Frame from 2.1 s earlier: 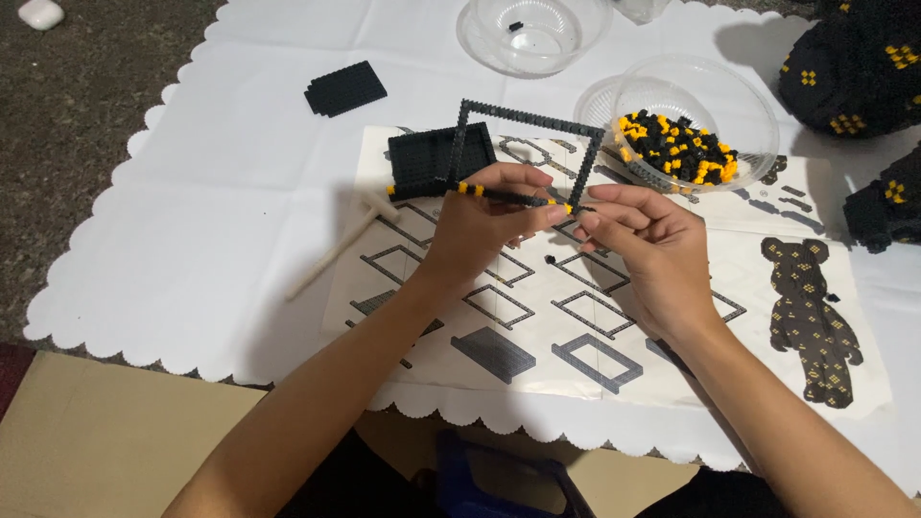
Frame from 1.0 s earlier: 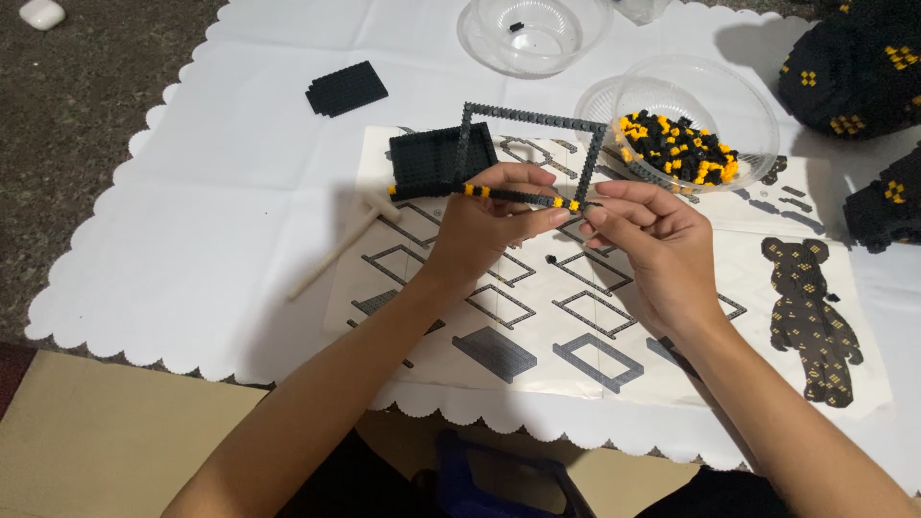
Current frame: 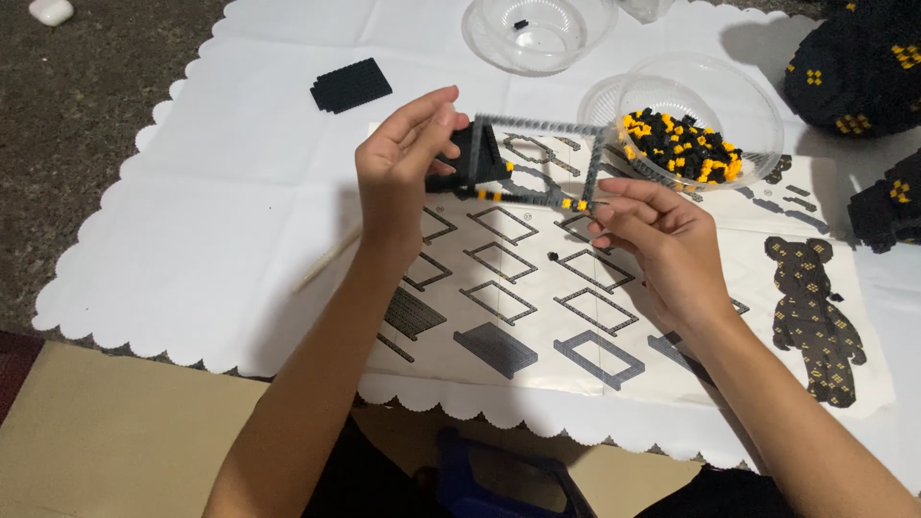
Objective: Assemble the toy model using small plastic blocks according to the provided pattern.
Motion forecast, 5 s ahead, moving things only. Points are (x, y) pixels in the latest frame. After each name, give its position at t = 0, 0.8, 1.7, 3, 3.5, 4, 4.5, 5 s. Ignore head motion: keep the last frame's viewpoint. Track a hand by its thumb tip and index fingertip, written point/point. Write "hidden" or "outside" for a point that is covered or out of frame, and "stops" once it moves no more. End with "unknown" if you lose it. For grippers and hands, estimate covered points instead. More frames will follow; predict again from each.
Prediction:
black and yellow rectangular block frame: (534, 163) (541, 190) (541, 200) (534, 204) (535, 201) (533, 203) (533, 203) (527, 208)
left hand: (447, 116)/(454, 94) (489, 154)/(488, 139) (502, 173)/(499, 148) (506, 179)/(502, 164) (510, 177)/(506, 151) (512, 185)/(508, 152) (511, 185)/(508, 159) (519, 185)/(522, 169)
right hand: (605, 217)/(602, 189) (598, 226)/(592, 213) (593, 224)/(594, 225) (582, 225)/(586, 223) (581, 225)/(585, 227) (580, 229)/(583, 226) (578, 230)/(583, 228) (574, 235)/(578, 233)

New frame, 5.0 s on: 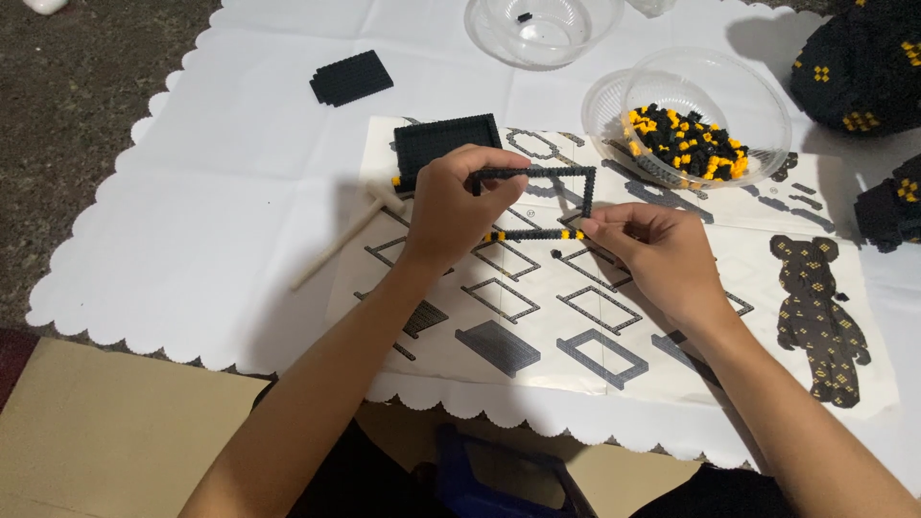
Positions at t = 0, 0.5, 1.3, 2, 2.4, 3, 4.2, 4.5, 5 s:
black and yellow rectangular block frame: (532, 204) (530, 206) (527, 208) (534, 223) (540, 230) (558, 229) (568, 227) stops
left hand: (524, 182)/(527, 165) (526, 180)/(526, 167) (532, 181)/(537, 169) (544, 196)/(549, 188) (545, 203)/(557, 187) (553, 207)/(560, 182) (533, 177)/(545, 160) (526, 173)/(533, 163) (520, 169)/(528, 159)
right hand: (579, 232)/(583, 231) (579, 232)/(582, 231) (573, 237)/(576, 230) (583, 229)/(583, 222) (593, 200)/(585, 209) (594, 203)/(595, 193) (604, 206)/(604, 196) stops

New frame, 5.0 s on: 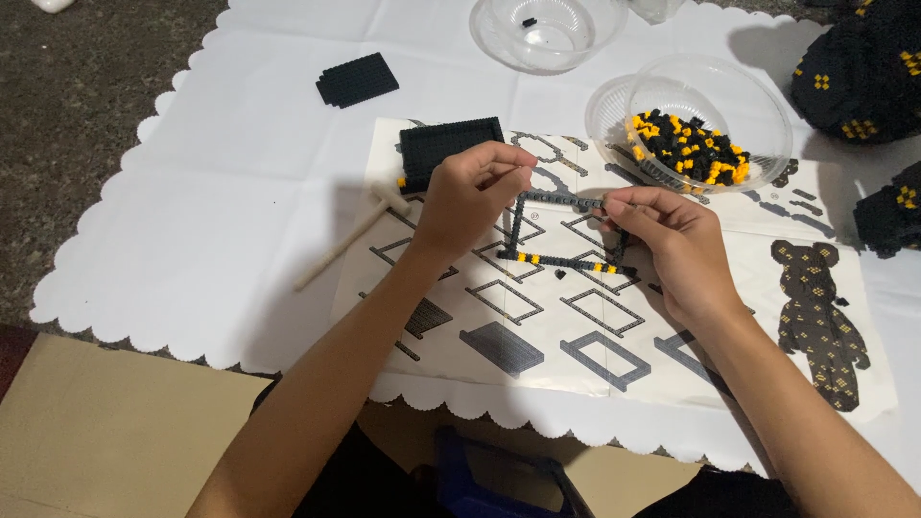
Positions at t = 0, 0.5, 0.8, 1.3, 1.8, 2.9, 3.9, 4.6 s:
black and yellow rectangular block frame: (571, 230) (569, 233) (570, 234) (592, 203) (591, 204) (594, 207) (567, 230) (566, 228)
left hand: (523, 172)/(532, 162) (527, 175)/(532, 166) (531, 189)/(538, 171) (506, 209)/(506, 214) (514, 231)/(525, 230) (539, 248)/(540, 258) (520, 168)/(522, 163) (524, 202)/(533, 184)
right hand: (604, 207)/(603, 198) (605, 202)/(600, 195) (603, 203)/(603, 188) (642, 189)/(643, 175) (642, 186)/(643, 175) (643, 188)/(644, 177) (646, 185)/(610, 182) (645, 188)/(608, 179)

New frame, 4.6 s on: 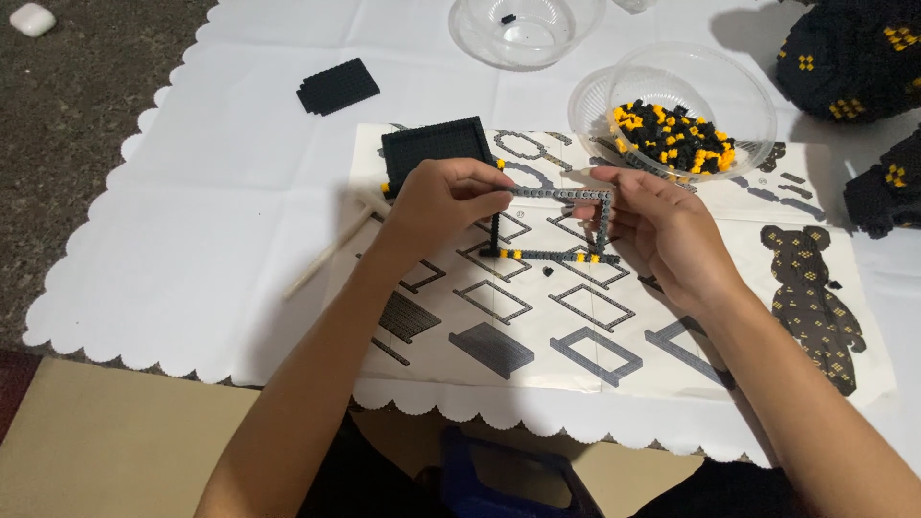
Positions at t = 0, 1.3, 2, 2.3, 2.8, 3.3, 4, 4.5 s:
black and yellow rectangular block frame: (550, 224) (556, 219) (548, 213) (539, 203) (539, 193) stops
left hand: (506, 201)/(513, 182) (514, 195)/(515, 178) (508, 186)/(508, 171) (495, 175)/(498, 162) (495, 165)/(494, 148) stops
right hand: (625, 180)/(590, 173) (611, 193)/(597, 171) (609, 191)/(590, 173) (605, 223)/(588, 194) (594, 233)/(590, 203) (594, 228)/(593, 203) stops

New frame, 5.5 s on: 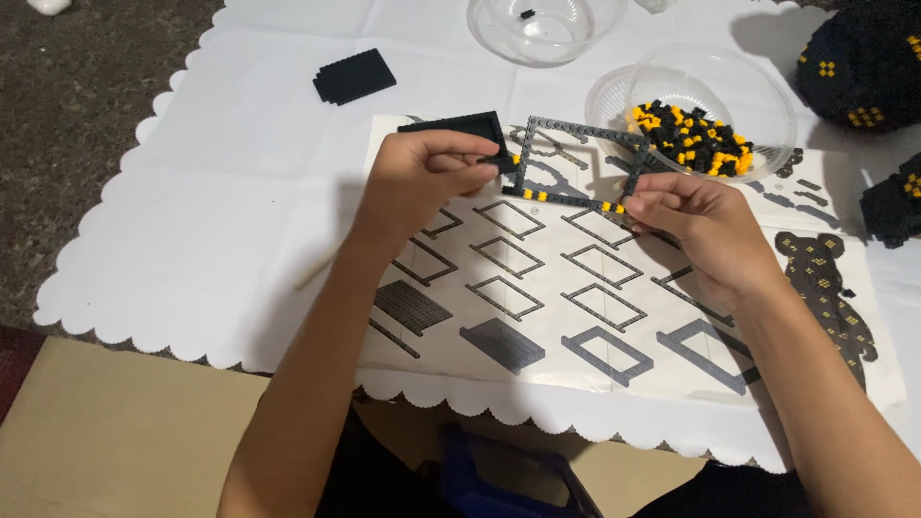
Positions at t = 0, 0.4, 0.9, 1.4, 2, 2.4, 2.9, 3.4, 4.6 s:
black and yellow rectangular block frame: (578, 167) (581, 160) (596, 134) (602, 131) (600, 135) (600, 136) (600, 135) (601, 136) (607, 135)
left hand: (492, 171)/(494, 149) (439, 129)/(451, 134) (447, 124)/(453, 109) (494, 153)/(498, 132) (505, 156)/(509, 141) (504, 159)/(508, 144) (507, 162)/(510, 151) (509, 164)/(512, 153) (510, 166)/(518, 159)
right hand: (630, 205)/(635, 188) (628, 204)/(635, 186) (648, 189)/(649, 177) (655, 182)/(659, 165) (653, 186)/(658, 165) (654, 186)/(658, 167) (655, 183)/(659, 164) (656, 183)/(660, 163) (667, 177)/(672, 159)

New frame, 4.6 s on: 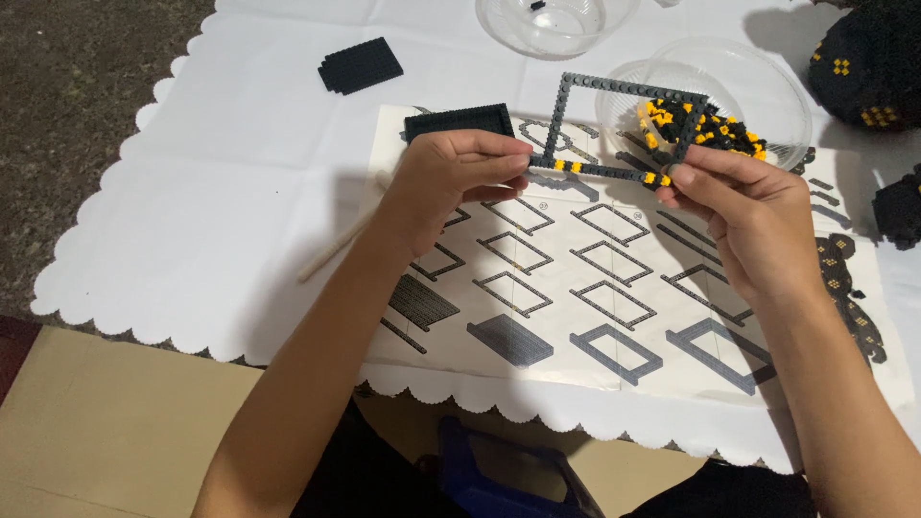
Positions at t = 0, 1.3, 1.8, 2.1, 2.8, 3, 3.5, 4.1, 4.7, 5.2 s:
black and yellow rectangular block frame: (622, 129) (624, 133) (631, 125) (626, 129) (616, 137) (611, 139) (609, 142) (605, 144) stops
left hand: (523, 160)/(530, 153) (524, 161)/(532, 151) (519, 195)/(521, 199) (529, 176)/(531, 172) (529, 165)/(530, 178) (534, 179)/(535, 172) (538, 191)/(535, 170) (543, 187)/(541, 186) (544, 188)/(540, 190) (549, 191)/(533, 200)
right hand: (681, 174)/(686, 156) (681, 179)/(685, 162) (684, 174)/(690, 159) (682, 177)/(684, 161) (674, 182)/(680, 163) (670, 185)/(674, 167) (669, 188)/(673, 168) (663, 191)/(668, 172) stops

